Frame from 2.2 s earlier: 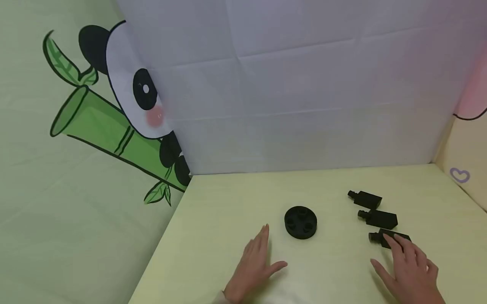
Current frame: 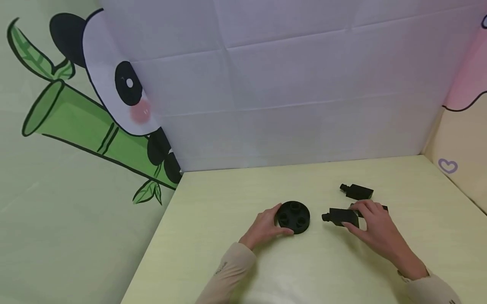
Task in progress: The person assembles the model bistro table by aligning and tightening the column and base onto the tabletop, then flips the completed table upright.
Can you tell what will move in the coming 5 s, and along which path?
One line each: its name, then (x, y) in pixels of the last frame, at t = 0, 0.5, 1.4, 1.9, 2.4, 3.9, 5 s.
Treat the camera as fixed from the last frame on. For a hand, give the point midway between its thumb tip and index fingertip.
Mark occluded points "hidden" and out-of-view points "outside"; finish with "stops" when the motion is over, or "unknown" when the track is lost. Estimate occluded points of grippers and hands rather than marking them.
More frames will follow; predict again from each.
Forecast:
black square leg with threaded tip: (342, 217) (314, 215) (301, 213) (304, 213) (303, 212) (305, 209) (307, 214)
right hand: (339, 217) (309, 213) (291, 211) (295, 212) (294, 211) (300, 204) (301, 213)

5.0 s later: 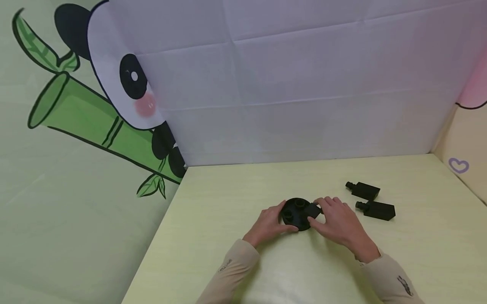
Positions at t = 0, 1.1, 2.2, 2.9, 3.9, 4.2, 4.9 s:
right hand: (305, 211) (299, 212) (298, 207) (299, 203) (304, 206) (305, 209) (305, 211)

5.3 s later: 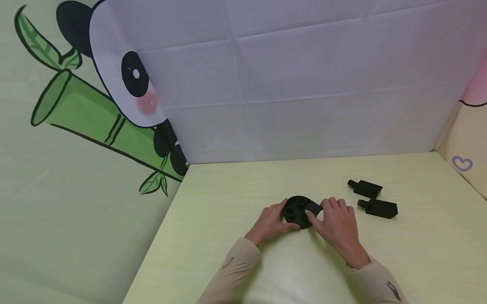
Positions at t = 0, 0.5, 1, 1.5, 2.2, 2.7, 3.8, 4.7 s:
black square leg with threaded tip: (379, 208) (379, 208) (378, 207) (370, 204) (316, 194) (304, 193) (301, 191) (304, 196)
right hand: (308, 212) (341, 209) (381, 207) (370, 207) (312, 187) (298, 186) (296, 185) (300, 191)

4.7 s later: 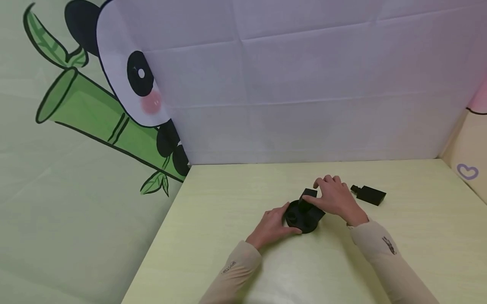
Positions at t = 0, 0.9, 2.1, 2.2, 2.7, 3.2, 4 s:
black square leg with threaded tip: (307, 199) (302, 200) (298, 197) (299, 196) (302, 191) (306, 192) (305, 196)
right hand: (303, 194) (295, 198) (291, 193) (292, 194) (293, 186) (301, 188) (305, 188)

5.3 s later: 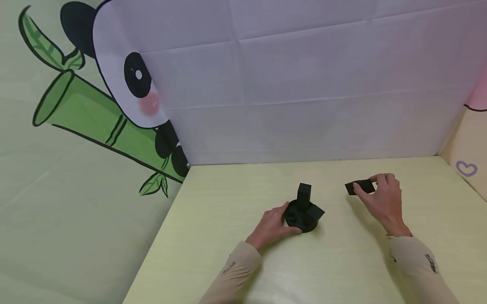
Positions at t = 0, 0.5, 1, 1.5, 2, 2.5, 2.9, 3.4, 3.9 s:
black square leg with threaded tip: (360, 187) (311, 193) (296, 202) (293, 202) (294, 205) (295, 208) (293, 210) (290, 210) (286, 210)
right hand: (355, 185) (302, 190) (287, 202) (285, 196) (288, 202) (290, 207) (288, 208) (285, 209) (279, 206)

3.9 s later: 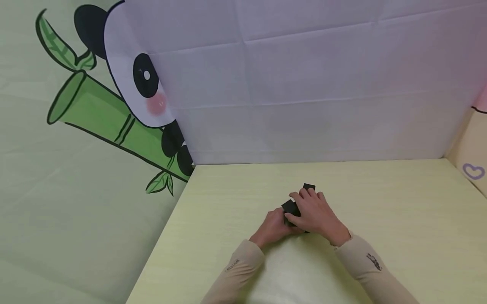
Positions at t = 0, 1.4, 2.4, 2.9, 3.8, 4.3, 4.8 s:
right hand: (283, 205) (291, 199) (296, 206) (290, 209) (285, 208) stops

